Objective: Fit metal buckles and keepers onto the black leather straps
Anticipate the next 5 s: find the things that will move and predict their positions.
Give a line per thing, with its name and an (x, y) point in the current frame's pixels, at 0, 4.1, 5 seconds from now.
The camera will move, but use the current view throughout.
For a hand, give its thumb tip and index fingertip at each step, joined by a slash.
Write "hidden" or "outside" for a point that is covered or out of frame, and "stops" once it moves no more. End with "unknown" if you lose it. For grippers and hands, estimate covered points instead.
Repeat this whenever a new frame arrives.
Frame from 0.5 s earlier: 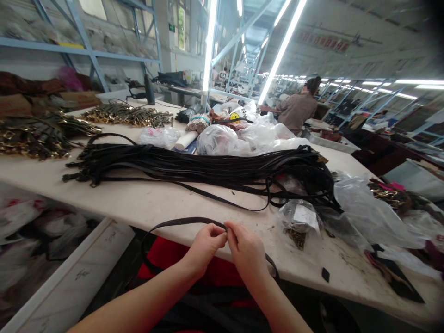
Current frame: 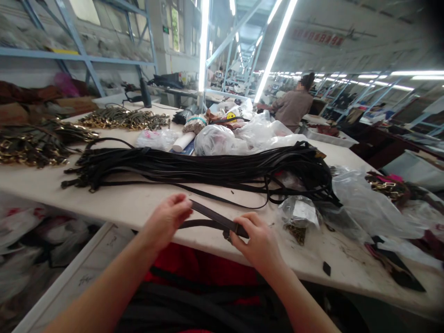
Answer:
black leather strap with buckle: hidden (237, 227) (223, 225)
left hand: (190, 208)/(185, 202) (219, 209)/(221, 210) (227, 219)/(220, 235)
right hand: (232, 232)/(230, 226) (220, 226)/(210, 246) (295, 229)/(293, 230)

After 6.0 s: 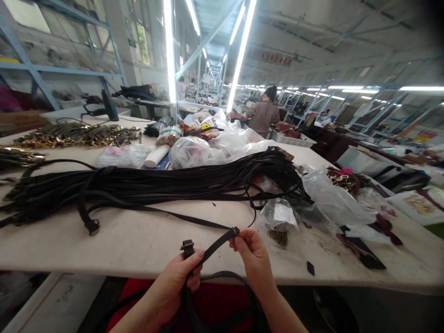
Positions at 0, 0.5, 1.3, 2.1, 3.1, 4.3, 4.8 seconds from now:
black leather strap with buckle: (205, 256) (206, 265) (202, 255) (217, 281) (203, 261) hidden hidden
small metal clasp: (235, 233) (209, 276) (234, 318) hidden hidden hidden hidden
left hand: (204, 251)/(197, 261) (210, 248)/(212, 262) (196, 246)/(207, 236) (208, 259)/(203, 257) (185, 248)/(178, 244) unknown
right hand: (236, 237)/(238, 236) (237, 239)/(230, 245) (204, 249)/(210, 262) (208, 265)/(203, 268) (203, 259)/(203, 249) unknown

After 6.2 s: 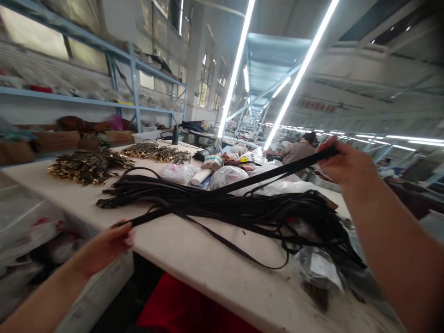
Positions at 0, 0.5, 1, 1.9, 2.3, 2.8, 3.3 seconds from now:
black leather strap with buckle: (236, 186) (228, 212) (218, 242) (251, 262) (246, 268) (243, 271) (246, 274)
small metal clasp: hidden hidden hidden (309, 279) (264, 267) (264, 269) (254, 270)

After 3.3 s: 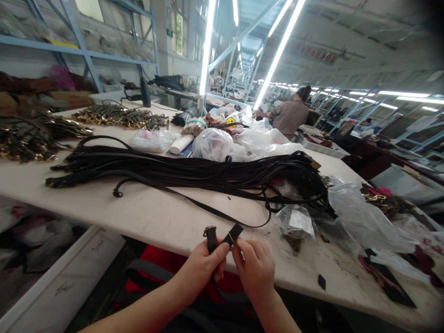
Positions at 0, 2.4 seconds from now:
right hand: (238, 244)/(236, 243) (232, 251)/(224, 248)

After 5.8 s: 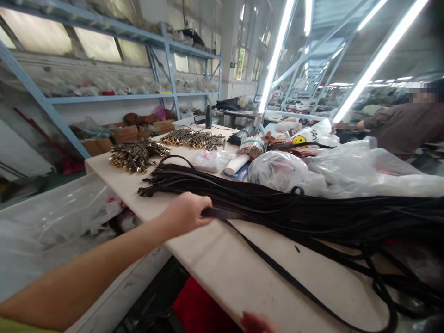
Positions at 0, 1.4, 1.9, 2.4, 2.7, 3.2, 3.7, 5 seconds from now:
black leather strap with buckle: (222, 214) (379, 297) (272, 291) outside outside outside outside outside
left hand: (211, 218)/(207, 215) (186, 247)/(188, 247) unknown

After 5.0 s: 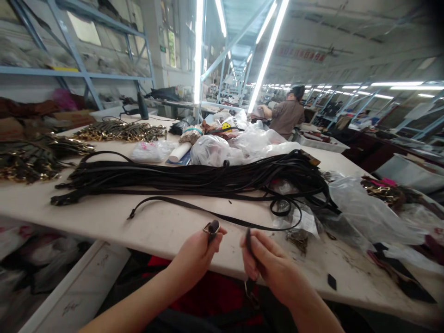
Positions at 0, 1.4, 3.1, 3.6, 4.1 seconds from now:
black leather strap with buckle: (248, 254) (227, 259) outside hidden hidden
black leather strap with buckle: (225, 218) (225, 218) (225, 218) (225, 218) (214, 214)
left hand: (221, 234)/(227, 236) (233, 254)/(225, 256) outside (117, 234)/(114, 231) (169, 227)/(179, 228)
right hand: (247, 237)/(239, 248) (240, 263)/(228, 261) unknown

